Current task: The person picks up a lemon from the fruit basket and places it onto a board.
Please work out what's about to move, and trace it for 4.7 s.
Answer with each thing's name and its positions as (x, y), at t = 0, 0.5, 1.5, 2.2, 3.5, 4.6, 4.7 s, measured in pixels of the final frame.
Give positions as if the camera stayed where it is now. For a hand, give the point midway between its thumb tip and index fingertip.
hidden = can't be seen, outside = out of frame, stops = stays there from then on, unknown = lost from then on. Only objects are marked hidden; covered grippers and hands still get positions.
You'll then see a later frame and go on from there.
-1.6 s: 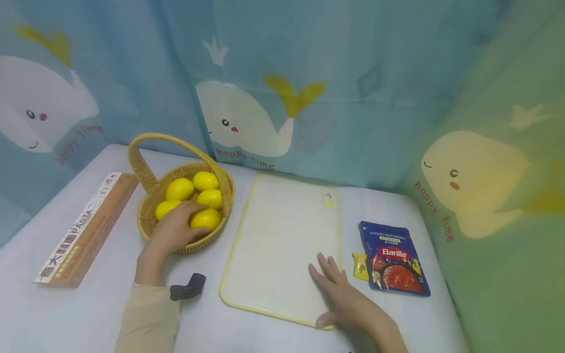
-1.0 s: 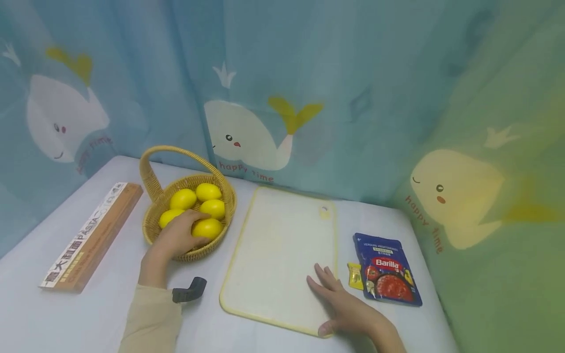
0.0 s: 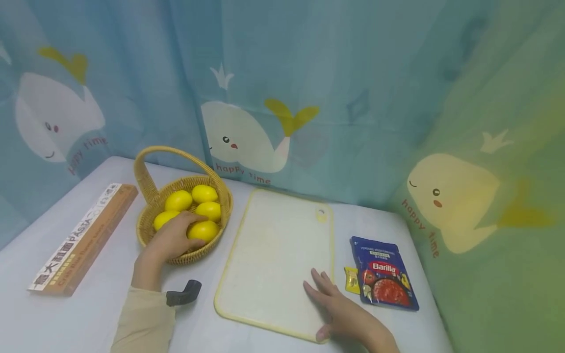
yellow lemon: (203, 231) (203, 231) (202, 232) (194, 230) (210, 230) (262, 222) (265, 220)
left hand: (215, 230) (215, 230) (213, 230) (205, 227) (220, 229) (273, 221) (275, 219)

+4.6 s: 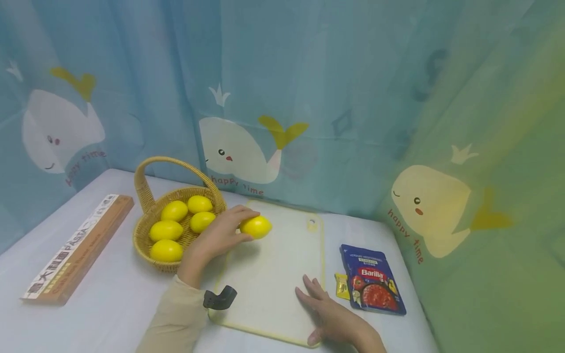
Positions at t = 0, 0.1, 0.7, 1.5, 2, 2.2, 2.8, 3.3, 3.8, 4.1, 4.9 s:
yellow lemon: (256, 227) (258, 226) (267, 220) (267, 212) (266, 211) (265, 211) (262, 215) stops
left hand: (266, 226) (268, 225) (276, 219) (277, 214) (276, 213) (274, 213) (271, 216) stops

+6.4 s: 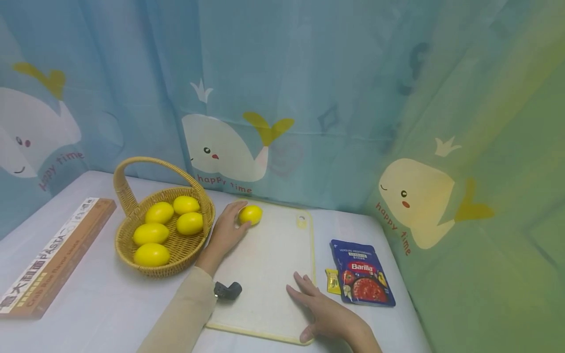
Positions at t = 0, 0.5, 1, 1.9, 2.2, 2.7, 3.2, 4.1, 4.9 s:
left hand: (260, 212) (264, 211) (271, 207) (256, 201) (225, 197) (183, 193) (184, 194) (205, 209) (207, 216)

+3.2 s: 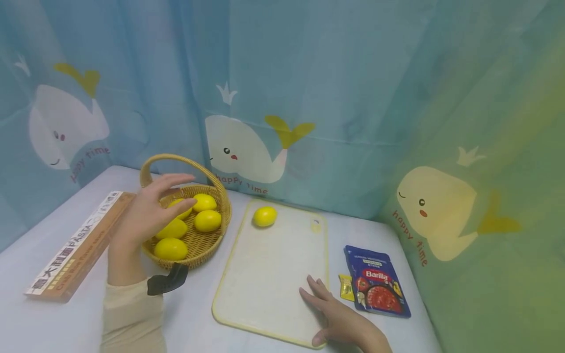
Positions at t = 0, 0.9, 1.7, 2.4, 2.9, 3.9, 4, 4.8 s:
left hand: (206, 191) (222, 208) (224, 214) stops

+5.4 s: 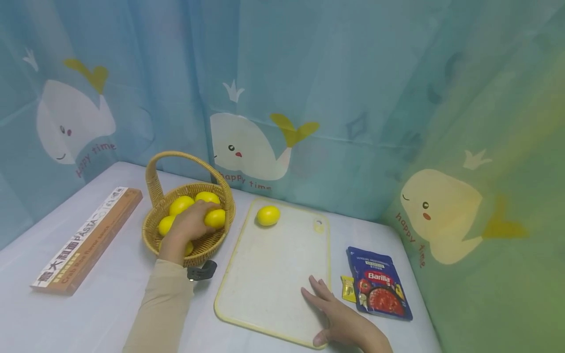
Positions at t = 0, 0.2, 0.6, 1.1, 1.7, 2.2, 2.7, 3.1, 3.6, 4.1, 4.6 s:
yellow lemon: (215, 219) (213, 218) (210, 213) (204, 211) (208, 220) (236, 238) (252, 240) (259, 239) stops
left hand: (228, 217) (227, 216) (222, 213) (214, 210) (219, 221) (247, 237) (265, 241) (270, 240) stops

